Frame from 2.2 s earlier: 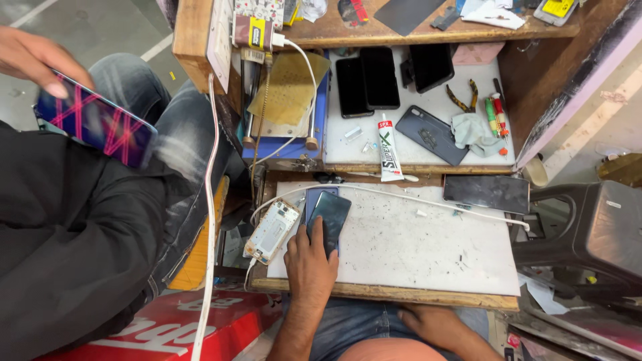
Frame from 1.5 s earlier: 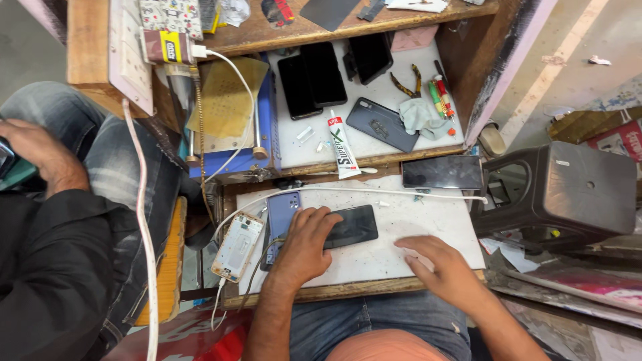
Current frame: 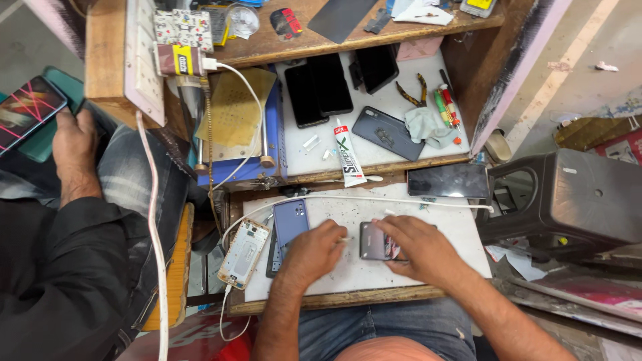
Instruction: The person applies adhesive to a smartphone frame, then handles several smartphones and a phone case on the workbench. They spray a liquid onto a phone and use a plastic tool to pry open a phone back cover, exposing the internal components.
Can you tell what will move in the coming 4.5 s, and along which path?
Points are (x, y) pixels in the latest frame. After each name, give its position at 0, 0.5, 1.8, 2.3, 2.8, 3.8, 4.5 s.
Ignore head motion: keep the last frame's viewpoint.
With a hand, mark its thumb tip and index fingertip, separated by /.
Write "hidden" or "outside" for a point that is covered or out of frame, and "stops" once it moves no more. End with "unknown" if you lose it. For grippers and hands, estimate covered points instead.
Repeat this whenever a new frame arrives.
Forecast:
black smartphone with glossy back: (393, 242) (420, 235) (423, 245) (420, 246) (421, 245) (402, 263) (401, 263)
clear spray bottle: hidden hidden hidden hidden outside (370, 289) (369, 292)
brown charging cable: (342, 240) (338, 260) stops
left hand: (343, 244)/(342, 236) (330, 224)/(325, 211) unknown
right hand: (391, 264)/(378, 220) (411, 256)/(433, 202) (401, 256)/(432, 212) (398, 256)/(426, 212) (400, 258)/(424, 212) (401, 282)/(384, 231) (401, 283)/(384, 230)

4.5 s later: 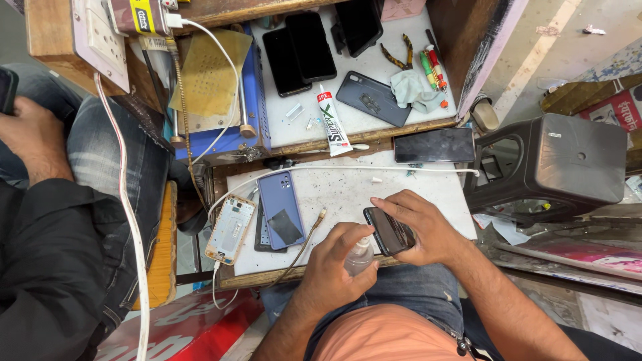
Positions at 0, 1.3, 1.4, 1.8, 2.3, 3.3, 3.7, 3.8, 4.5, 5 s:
black smartphone with glossy back: (389, 230) (400, 233) (401, 235) (406, 236) (408, 237) (395, 231) (397, 238) (397, 237) (395, 240) (407, 237)
clear spray bottle: (358, 258) (374, 114) (402, 72) (433, 17) (396, 30) stops
left hand: (375, 267)/(371, 224) (387, 129)/(376, 92) (416, 86)/(405, 48) (438, 43)/outside (242, 180)/(238, 174) (428, 87)/(425, 74) (438, 37)/(433, 37) (441, 37)/(434, 37) (431, 31)/(423, 34) (366, 151)/(359, 142)
right hand: (390, 249)/(372, 199) (391, 242)/(389, 203) (391, 242)/(393, 205) (395, 242)/(397, 207) (396, 242)/(400, 205) (384, 240)/(390, 202) (387, 244)/(391, 205) (387, 244)/(391, 205) (384, 246)/(388, 207) (391, 236)/(396, 203)

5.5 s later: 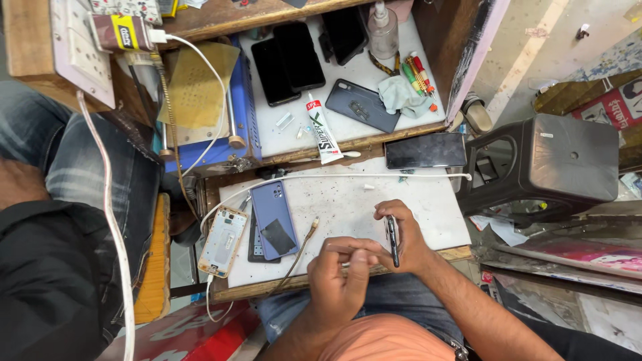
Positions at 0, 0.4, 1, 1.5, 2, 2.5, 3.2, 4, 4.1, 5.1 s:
black smartphone with glossy back: (392, 241) (389, 244) (382, 235) (376, 231) (377, 232) (380, 229) (385, 229) (411, 191) (411, 201) (404, 249)
thin flat pry tool: (349, 257) (350, 248) (347, 251) (334, 231) (331, 241) (334, 239) (334, 243) (325, 187) (326, 185) (320, 191)
left hand: (358, 249)/(359, 245) (366, 245)/(355, 237) (367, 241)/(357, 234) (354, 230)/(348, 228) (356, 233)/(352, 232) (360, 230)/(352, 230) (365, 232)/(362, 230) (329, 200)/(323, 198) (325, 193)/(318, 193) (274, 34)/(255, 12)
right hand: (369, 250)/(382, 212) (370, 250)/(382, 212) (368, 242)/(374, 209) (362, 235)/(371, 204) (369, 231)/(372, 206) (369, 231)/(375, 204) (371, 225)/(382, 203) (395, 219)/(413, 172) (388, 226)/(413, 180) (391, 252)/(402, 243)

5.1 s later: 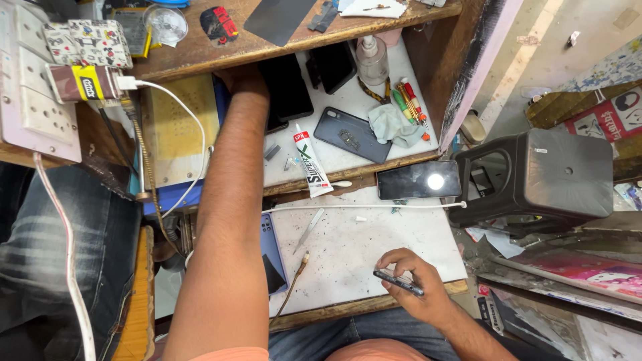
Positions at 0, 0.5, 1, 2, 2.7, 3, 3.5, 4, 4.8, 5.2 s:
black smartphone with glossy back: (398, 282) (397, 283) (395, 292) (388, 255) (383, 267) (389, 261) (390, 260) (370, 270) stops
left hand: (262, 56)/(241, 34) (262, 63)/(249, 52) (260, 65)/(252, 61) (370, 261)/(359, 255) (338, 246)/(332, 243) (363, 269)/(362, 254) (381, 278)/(373, 274) (361, 269)/(354, 263) (362, 276)/(360, 277) (362, 275)/(363, 277)
right hand: (385, 284)/(397, 276) (385, 285)/(396, 277) (382, 293)/(394, 283) (373, 266)/(371, 258) (430, 254)/(392, 239) (445, 238)/(402, 215) (440, 246)/(401, 217) (380, 312)/(377, 250) (375, 316)/(375, 254) (381, 316)/(380, 253)

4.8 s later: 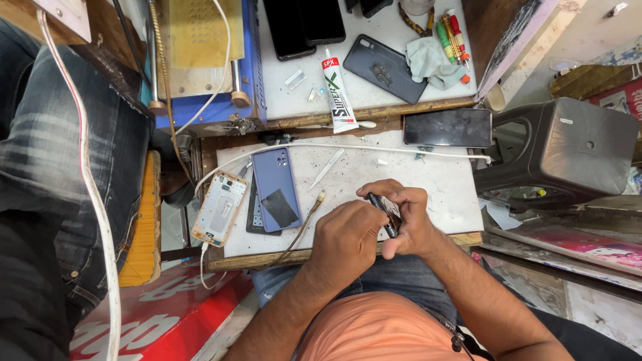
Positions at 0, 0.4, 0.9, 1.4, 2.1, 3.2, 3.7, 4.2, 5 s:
black smartphone with glossy back: (385, 215) (389, 214) (391, 216) (394, 219) (393, 224) (391, 227) (398, 233) stops
left hand: (380, 217)/(379, 218) (380, 217)/(382, 218) (384, 218)/(384, 218) (386, 209)/(380, 209) (384, 217)/(381, 216) (388, 236)/(388, 236) (389, 228)/(384, 228) (390, 233)/(385, 233) (388, 226)/(383, 227)
right hand: (387, 259)/(393, 199) (392, 259)/(398, 199) (396, 261)/(402, 201) (401, 262)/(406, 203) (396, 268)/(402, 210) (400, 275)/(401, 214) (400, 271)/(405, 222) stops

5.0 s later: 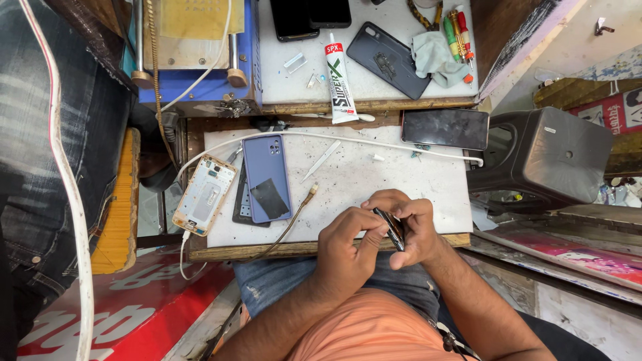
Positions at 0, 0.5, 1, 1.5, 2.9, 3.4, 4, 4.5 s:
left hand: (382, 224)/(378, 224) (390, 234)/(388, 235) (386, 229)/(383, 231) (390, 235)/(387, 234) (389, 225)/(396, 218) (391, 229)/(397, 221) (390, 227)/(397, 221) (390, 219)/(398, 216)
right hand: (392, 269)/(399, 215) (392, 268)/(397, 214) (397, 271)/(400, 216) (395, 255)/(402, 221) (396, 252)/(403, 213) (398, 251)/(402, 211) (399, 246)/(402, 205) (400, 245)/(402, 204)

